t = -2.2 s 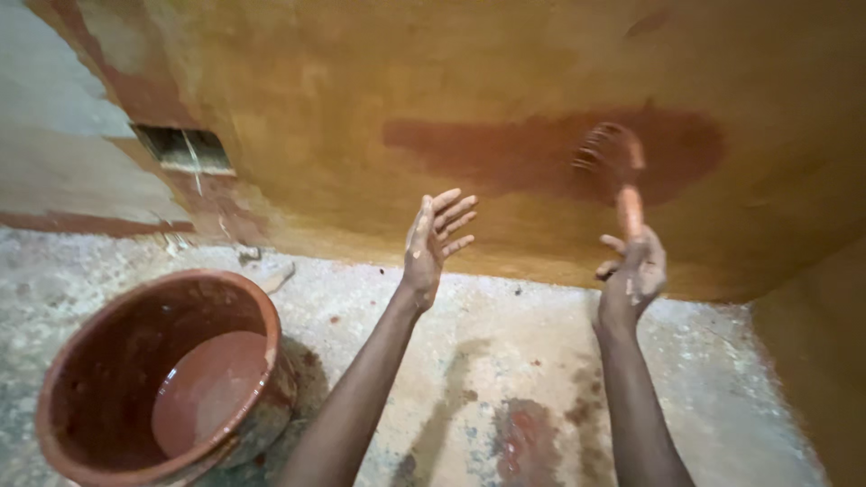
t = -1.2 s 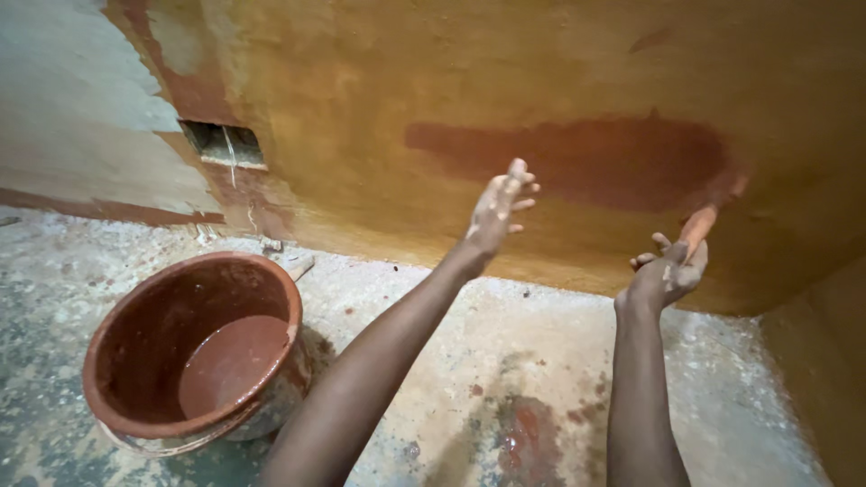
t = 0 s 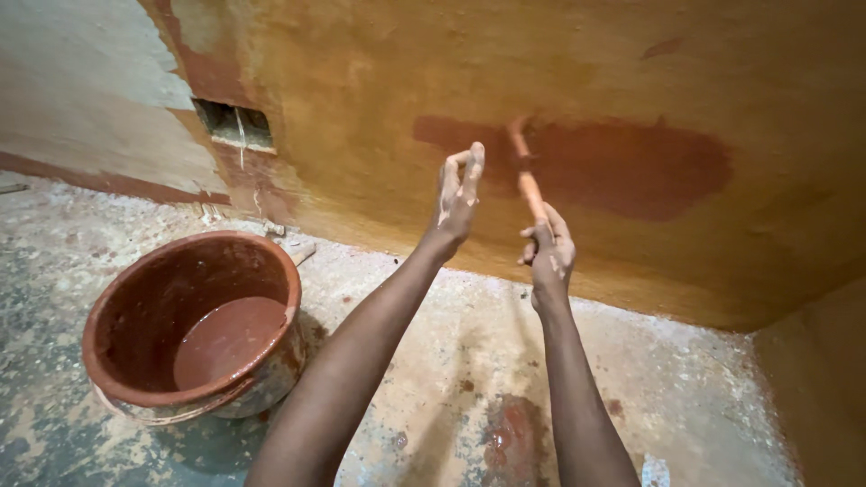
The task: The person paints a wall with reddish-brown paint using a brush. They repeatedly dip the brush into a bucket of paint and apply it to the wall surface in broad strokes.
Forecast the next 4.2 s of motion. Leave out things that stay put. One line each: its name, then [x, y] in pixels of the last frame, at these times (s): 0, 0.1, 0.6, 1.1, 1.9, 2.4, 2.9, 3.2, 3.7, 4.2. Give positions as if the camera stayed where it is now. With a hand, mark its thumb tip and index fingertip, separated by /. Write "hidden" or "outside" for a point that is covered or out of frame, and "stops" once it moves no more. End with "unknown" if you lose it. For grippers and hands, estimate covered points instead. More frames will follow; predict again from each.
paintbrush with orange handle: [525, 169] [507, 167] [651, 187] [478, 150] [462, 160] [597, 187] [459, 154] [451, 163] [375, 132] [402, 142]
left hand: [477, 157]/[474, 160] [475, 155]/[471, 158] [461, 161]/[459, 156] [455, 181]/[456, 169] [418, 191]/[438, 177] [376, 176]/[400, 167] [441, 215]/[443, 197] [442, 207]/[439, 196] [365, 183]/[354, 161] [399, 198]/[402, 197]
right hand: [540, 219]/[540, 204] [534, 220]/[531, 205] [647, 232]/[652, 222] [511, 212]/[509, 196] [503, 204]/[499, 192] [566, 230]/[585, 224] [448, 212]/[460, 198] [437, 215]/[447, 196] [446, 237]/[455, 220] [449, 238]/[456, 230]

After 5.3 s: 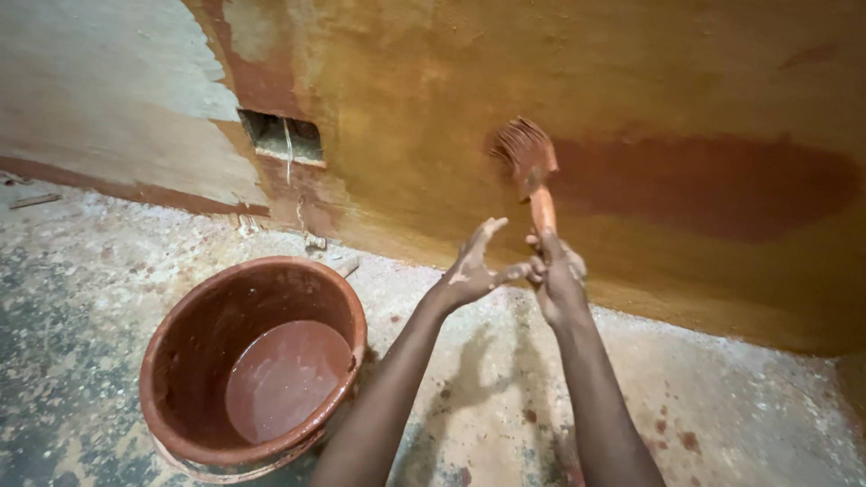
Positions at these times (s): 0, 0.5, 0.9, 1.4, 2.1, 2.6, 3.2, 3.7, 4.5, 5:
paintbrush with orange handle: [537, 184] [758, 216] [546, 191] [754, 224] [559, 208] [651, 243] [481, 198] [494, 198] [479, 186] [566, 212]
left hand: [528, 276]/[500, 217] [489, 224]/[471, 193] [493, 216]/[478, 193] [486, 214]/[475, 195] [496, 213]/[486, 196] [509, 239]/[494, 223] [496, 247]/[487, 232] [501, 242]/[495, 238] [484, 244]/[465, 214] [553, 274]/[546, 225]
right hand: [550, 229]/[540, 226] [740, 242]/[743, 254] [545, 243]/[558, 224] [736, 261]/[745, 256] [580, 257]/[587, 243] [628, 270]/[641, 271] [490, 280]/[501, 248] [543, 273]/[559, 255] [554, 267]/[562, 260] [547, 253]/[556, 243]

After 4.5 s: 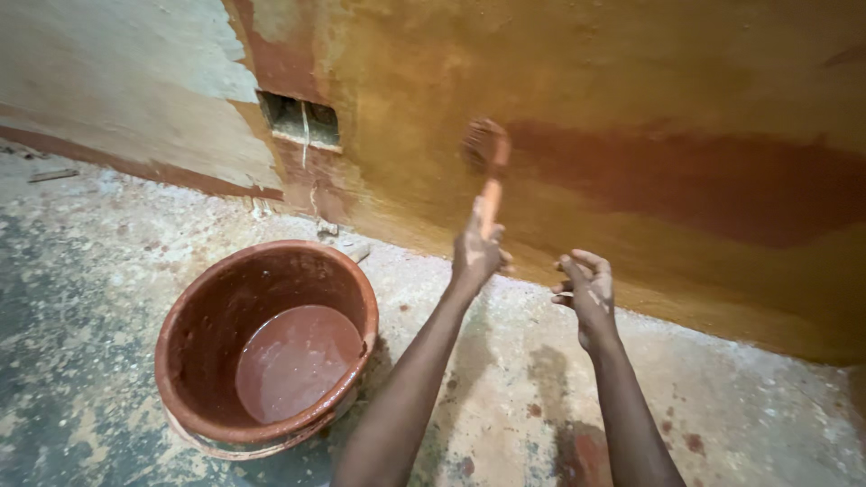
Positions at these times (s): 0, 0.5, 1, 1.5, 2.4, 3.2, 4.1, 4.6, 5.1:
paintbrush with orange handle: [494, 176] [583, 206] [698, 228] [544, 217] [615, 213] [569, 218] [574, 217] [728, 218] [738, 207]
left hand: [496, 235]/[478, 203] [566, 268]/[562, 219] [476, 197]/[459, 175] [467, 203]/[448, 184] [480, 205]/[473, 191] [494, 199]/[492, 191] [512, 203]/[510, 196] [516, 206]/[513, 199] [537, 198]/[530, 185]
right hand: [567, 261]/[575, 255] [561, 247]/[570, 237] [645, 255]/[686, 250] [555, 262]/[570, 234] [633, 260]/[631, 237] [587, 258]/[580, 244] [583, 266]/[595, 241] [708, 262]/[732, 249] [720, 264]/[748, 241]

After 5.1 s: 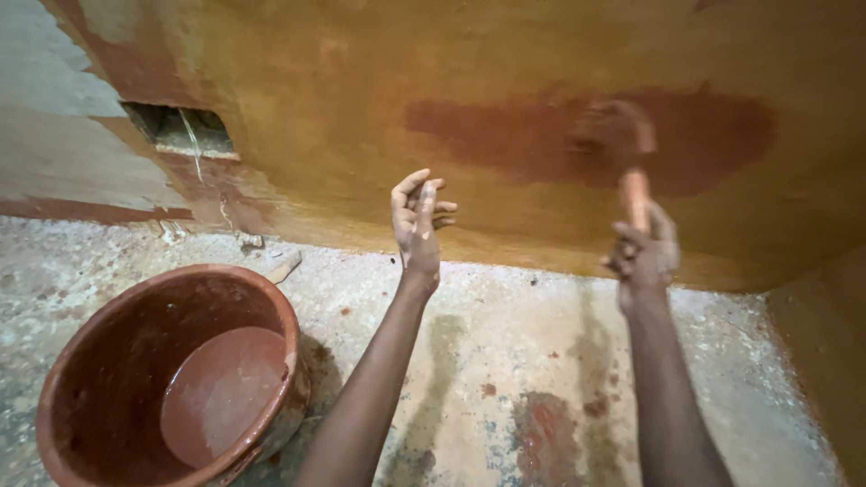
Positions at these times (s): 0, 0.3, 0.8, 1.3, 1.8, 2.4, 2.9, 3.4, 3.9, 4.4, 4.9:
paintbrush with orange handle: [632, 168] [740, 172] [618, 169] [499, 170] [622, 165] [388, 189] [337, 158] [372, 131] [335, 137] [379, 138] [407, 165]
left hand: [427, 187]/[423, 174] [420, 186]/[419, 173] [398, 172]/[397, 159] [353, 165]/[353, 155] [284, 169]/[282, 157] [413, 213]/[419, 219] [370, 193]/[333, 177] [382, 201]/[364, 146] [348, 204]/[325, 164] [393, 197]/[378, 162] [419, 235]/[408, 174]
right hand: [622, 227]/[646, 199] [700, 217]/[736, 206] [627, 235]/[637, 205] [498, 228]/[515, 197] [606, 199]/[613, 192] [410, 236]/[416, 223] [440, 256]/[444, 244] [470, 255]/[472, 244] [477, 234]/[480, 225] [423, 218]/[427, 210] [418, 212]/[425, 194]

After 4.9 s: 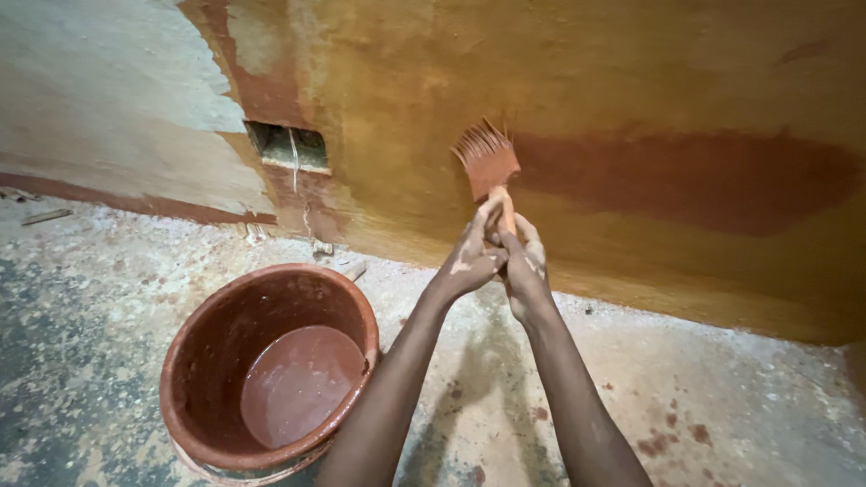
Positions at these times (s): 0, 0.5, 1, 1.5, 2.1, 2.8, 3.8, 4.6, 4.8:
paintbrush with orange handle: [498, 187] [676, 200] [592, 200] [704, 212] [537, 221] [718, 226] [756, 242] [769, 223] [589, 204]
left hand: [506, 251]/[498, 195] [472, 216]/[459, 188] [489, 217]/[479, 193] [484, 217]/[474, 194] [499, 224]/[491, 200] [495, 231]/[486, 208] [497, 234]/[489, 210] [500, 231]/[490, 210] [509, 231]/[499, 211]
right hand: [505, 229]/[508, 214] [681, 259]/[702, 244] [594, 261]/[610, 240] [706, 275]/[722, 256] [568, 267]/[576, 247] [703, 273]/[718, 268] [737, 280]/[752, 275] [733, 274]/[749, 261] [614, 260]/[621, 247]

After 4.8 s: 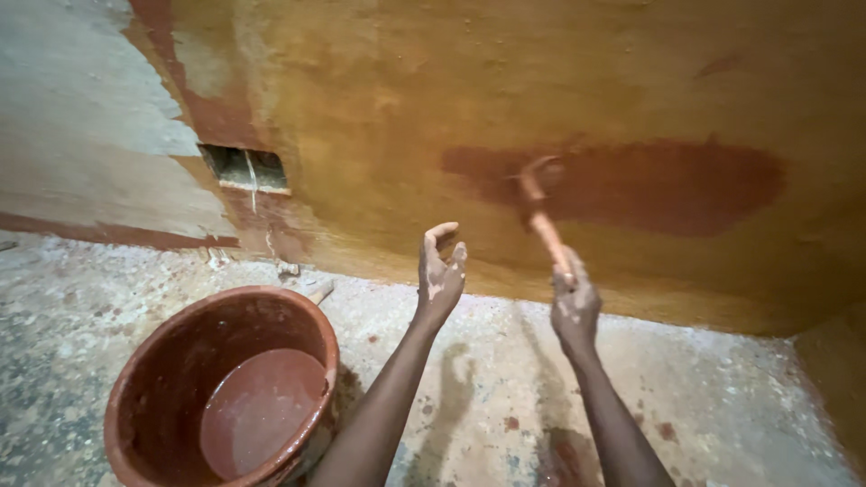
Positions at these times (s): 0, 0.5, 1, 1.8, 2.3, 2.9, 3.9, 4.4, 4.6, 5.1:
paintbrush with orange handle: [539, 215] [731, 248] [533, 223] [538, 224] [728, 241] [525, 226] [571, 210] [635, 209] [495, 218] [766, 235]
left hand: [461, 244]/[451, 225] [444, 247]/[436, 229] [449, 248]/[441, 230] [458, 247]/[451, 230] [423, 234]/[415, 219] [431, 236]/[424, 221] [429, 238]/[423, 224] [429, 240]/[423, 225] [439, 241]/[432, 227] [428, 238]/[421, 225]
right hand: [563, 268]/[571, 255] [714, 301]/[729, 295] [568, 275]/[573, 256] [567, 278]/[573, 263] [717, 298]/[730, 288] [569, 273]/[574, 257] [603, 268]/[611, 252] [644, 265]/[636, 263] [535, 268]/[537, 250] [757, 291]/[776, 284]

